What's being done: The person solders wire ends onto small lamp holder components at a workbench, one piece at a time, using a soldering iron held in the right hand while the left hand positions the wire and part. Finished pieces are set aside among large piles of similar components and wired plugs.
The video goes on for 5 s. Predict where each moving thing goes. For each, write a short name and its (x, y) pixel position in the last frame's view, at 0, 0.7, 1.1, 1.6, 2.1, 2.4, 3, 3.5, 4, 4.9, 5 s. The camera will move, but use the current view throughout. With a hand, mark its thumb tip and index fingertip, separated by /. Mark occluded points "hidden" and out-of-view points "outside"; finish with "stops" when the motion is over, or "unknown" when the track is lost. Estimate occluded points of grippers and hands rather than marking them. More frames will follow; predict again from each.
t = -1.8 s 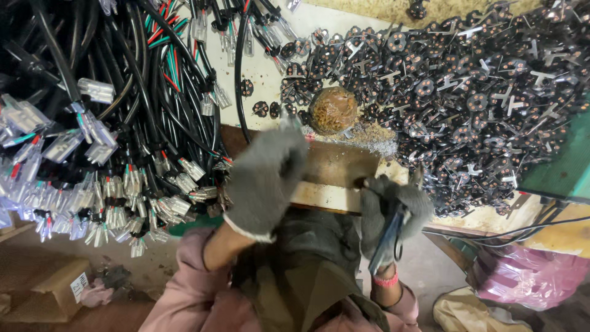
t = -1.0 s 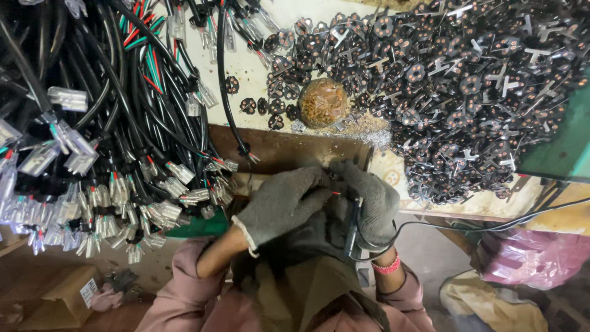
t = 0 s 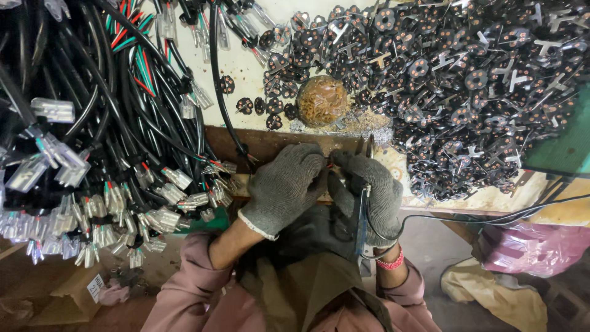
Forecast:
blue-handled soldering iron: (362, 217) (375, 227) (361, 223) (364, 221) (368, 224) (364, 221) (363, 220) (368, 222) (408, 217) (361, 215) (363, 211)
small black lamp holder disc: (333, 166) (330, 168) (330, 165) (329, 164) (330, 167) (330, 164) (330, 164) (331, 164) (323, 165) (308, 157) (307, 159)
left hand: (324, 171)/(320, 163) (322, 168)/(319, 163) (324, 186)/(323, 165) (325, 177)/(323, 167) (324, 176)/(322, 167) (324, 177)/(324, 165) (326, 179)/(324, 166) (326, 184)/(324, 168) (317, 179)/(318, 166) (302, 169)/(297, 160) (304, 174)/(297, 162)
right hand: (333, 181)/(347, 164) (347, 204)/(358, 187) (340, 205)/(348, 195) (343, 208)/(352, 195) (346, 209)/(353, 194) (341, 211)/(351, 195) (341, 206)/(349, 195) (343, 209)/(351, 193) (392, 193)/(387, 186) (350, 189)/(355, 174) (349, 182)/(351, 160)

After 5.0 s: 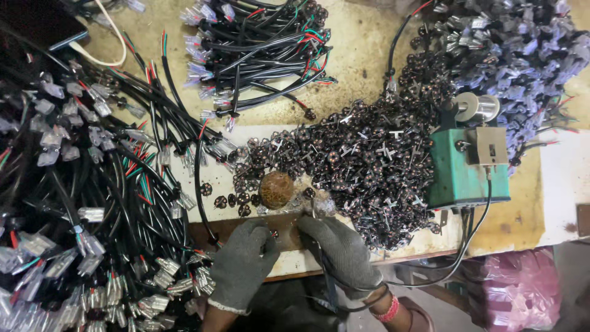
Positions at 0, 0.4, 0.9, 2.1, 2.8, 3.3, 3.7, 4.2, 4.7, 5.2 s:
blue-handled soldering iron: (324, 263) (325, 261) (373, 303) hidden (342, 281) (327, 293) (356, 299) (363, 286) (356, 281) (344, 290)
black cable with colored wire ends: (197, 183) (197, 183) (197, 183) (197, 183) (201, 203) (224, 216) (249, 239) (295, 265) (292, 260) (293, 259)
left hand: (274, 247)/(267, 237) (274, 245)/(268, 243) (273, 240)/(270, 238) (362, 242)/(357, 224) (202, 218)/(219, 197) (236, 235)/(251, 228) (253, 245)/(277, 248) (291, 271)/(290, 269) (285, 264)/(285, 257) (289, 271)/(287, 260)
right hand: (309, 242)/(304, 223) (314, 245)/(303, 226) (344, 248)/(343, 237) (333, 240)/(344, 229) (317, 272)/(326, 243) (301, 292)/(303, 264) (303, 285)/(304, 276) (320, 255)/(320, 252) (317, 273)/(314, 261) (306, 275)/(313, 259)

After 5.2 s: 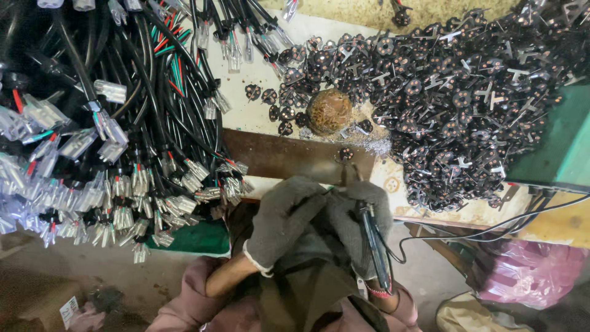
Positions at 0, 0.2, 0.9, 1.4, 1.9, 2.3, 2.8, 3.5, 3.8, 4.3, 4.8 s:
blue-handled soldering iron: (371, 235) (369, 237) (386, 226) (365, 210) (370, 217) (362, 226) (358, 222) (360, 225) (360, 226) (356, 223) (360, 225)
black cable with colored wire ends: (327, 193) (325, 205) (330, 190) (328, 139) (321, 159) (324, 161) hidden hidden hidden hidden hidden
small black lamp holder disc: (345, 155) (345, 155) (345, 155) (341, 162) (329, 161) (329, 162) (330, 162) hidden hidden hidden hidden
left hand: (321, 205)/(321, 192) (317, 206)/(318, 197) (324, 198)/(321, 192) (321, 146)/(308, 140) (320, 173)/(313, 171) (322, 175)/(315, 174) (327, 179)/(324, 168) (327, 180)/(327, 166) (326, 178)/(328, 167) (329, 185)/(327, 166) (327, 178)/(326, 165)
right hand: (334, 209)/(345, 197) (332, 214)/(352, 193) (345, 194)/(356, 189) (339, 174)/(368, 163) (333, 197)/(359, 177) (342, 212)/(352, 200) (335, 209)/(347, 195) (338, 216)/(348, 199) (340, 218)/(349, 201) (336, 207)/(347, 195) (336, 208)/(347, 192)

